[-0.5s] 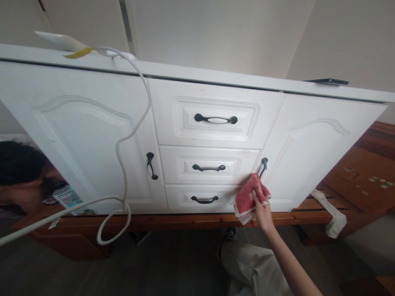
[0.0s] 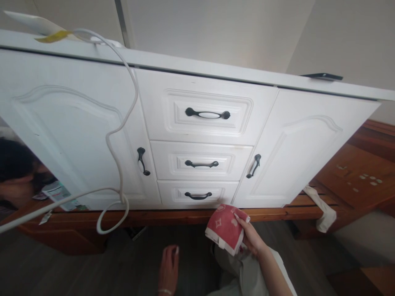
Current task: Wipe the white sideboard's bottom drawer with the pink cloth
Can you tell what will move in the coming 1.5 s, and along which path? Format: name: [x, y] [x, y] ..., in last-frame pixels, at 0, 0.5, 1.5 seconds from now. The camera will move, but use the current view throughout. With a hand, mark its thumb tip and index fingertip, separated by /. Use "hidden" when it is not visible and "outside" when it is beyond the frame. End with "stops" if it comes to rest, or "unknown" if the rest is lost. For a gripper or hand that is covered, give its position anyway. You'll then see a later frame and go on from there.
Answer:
pink patterned cloth: [226, 228] [241, 225] [253, 219]
left hand: [175, 249]/[179, 248] [205, 206]/[204, 197] [201, 198]/[200, 197]
right hand: [234, 216]/[232, 214] [247, 217]/[245, 215] [264, 216]/[263, 212]

